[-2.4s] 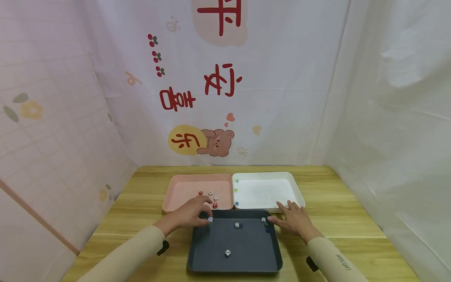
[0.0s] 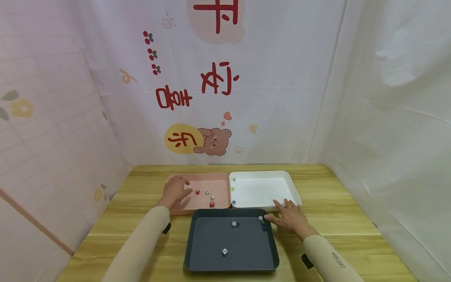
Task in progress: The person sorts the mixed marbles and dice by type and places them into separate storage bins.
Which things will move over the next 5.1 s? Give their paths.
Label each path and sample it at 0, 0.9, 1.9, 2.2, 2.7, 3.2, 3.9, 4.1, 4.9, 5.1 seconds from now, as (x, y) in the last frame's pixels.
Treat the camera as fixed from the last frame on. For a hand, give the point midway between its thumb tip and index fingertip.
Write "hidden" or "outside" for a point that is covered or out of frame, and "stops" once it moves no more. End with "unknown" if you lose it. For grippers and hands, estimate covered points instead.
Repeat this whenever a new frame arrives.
white die: (225, 251) (225, 251) (225, 251) (225, 251) (225, 251) (224, 253) (224, 238) (223, 233) (207, 201) (203, 195)
left hand: (190, 189) (208, 198) (228, 231) (230, 242) (227, 254) (225, 256) (225, 242) (224, 236) (207, 205) (202, 199)

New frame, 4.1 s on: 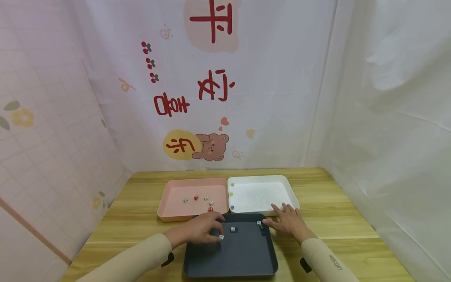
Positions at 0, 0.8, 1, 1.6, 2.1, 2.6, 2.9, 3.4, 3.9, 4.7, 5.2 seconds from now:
white die: (221, 237) (205, 205) (201, 200) (187, 193) hidden hidden hidden hidden hidden (181, 209) (181, 209)
left hand: (222, 240) (205, 209) (200, 203) (186, 196) (189, 200) (190, 198) (193, 196) (199, 198) (213, 205) (224, 218) (229, 225)

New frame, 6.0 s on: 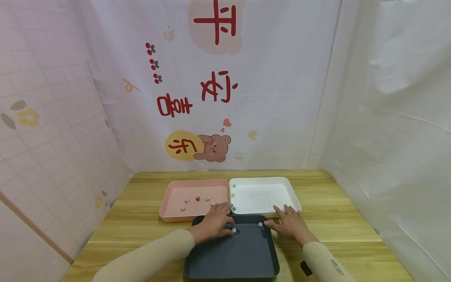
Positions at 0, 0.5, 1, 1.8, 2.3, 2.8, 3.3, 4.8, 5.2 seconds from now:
white die: (234, 230) (234, 231) (230, 225) (217, 210) (210, 203) (200, 206) (191, 209) stops
left hand: (234, 232) (234, 233) (229, 227) (218, 213) (210, 206) (198, 201) (197, 199) (220, 211) (228, 220)

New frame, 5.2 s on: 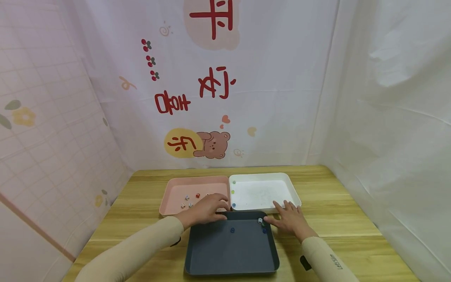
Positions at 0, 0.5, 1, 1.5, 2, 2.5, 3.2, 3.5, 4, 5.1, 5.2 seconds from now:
blue glass marble: (232, 230) (232, 230) (232, 229) (232, 229) (231, 223) (233, 214) (239, 199) (243, 206) (243, 206) hidden hidden
left hand: (228, 217) (233, 227) (233, 230) (233, 232) (231, 225) (233, 217) (239, 201) (240, 200) (235, 203) (198, 215) (195, 218)

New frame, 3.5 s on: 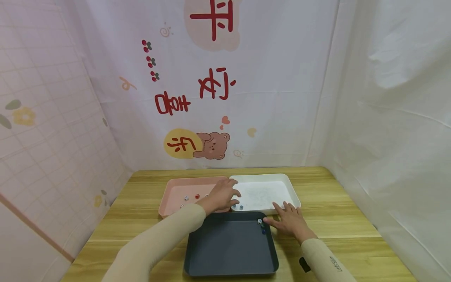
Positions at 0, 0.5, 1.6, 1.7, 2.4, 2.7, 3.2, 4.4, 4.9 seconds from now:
left hand: (240, 201) (234, 204) (198, 216) (194, 219) (191, 227) stops
right hand: (270, 214) (270, 213) (270, 213) (270, 213) (270, 214) (270, 214) (270, 213) (261, 227) (262, 235)

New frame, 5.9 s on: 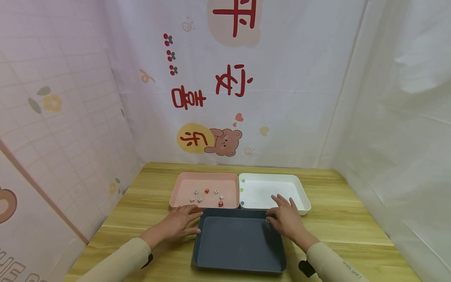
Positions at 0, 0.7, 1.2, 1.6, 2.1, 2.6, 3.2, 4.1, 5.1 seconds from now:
blue glass marble: (268, 215) (284, 199) (283, 205) hidden hidden hidden hidden hidden hidden
white die: (268, 221) (268, 221) (268, 221) (268, 221) (268, 221) (268, 221) (267, 221) (259, 215) (246, 198)
right hand: (269, 219) (285, 202) (287, 199) (286, 203) (277, 206) (269, 218) (268, 225) (260, 218) (246, 200)

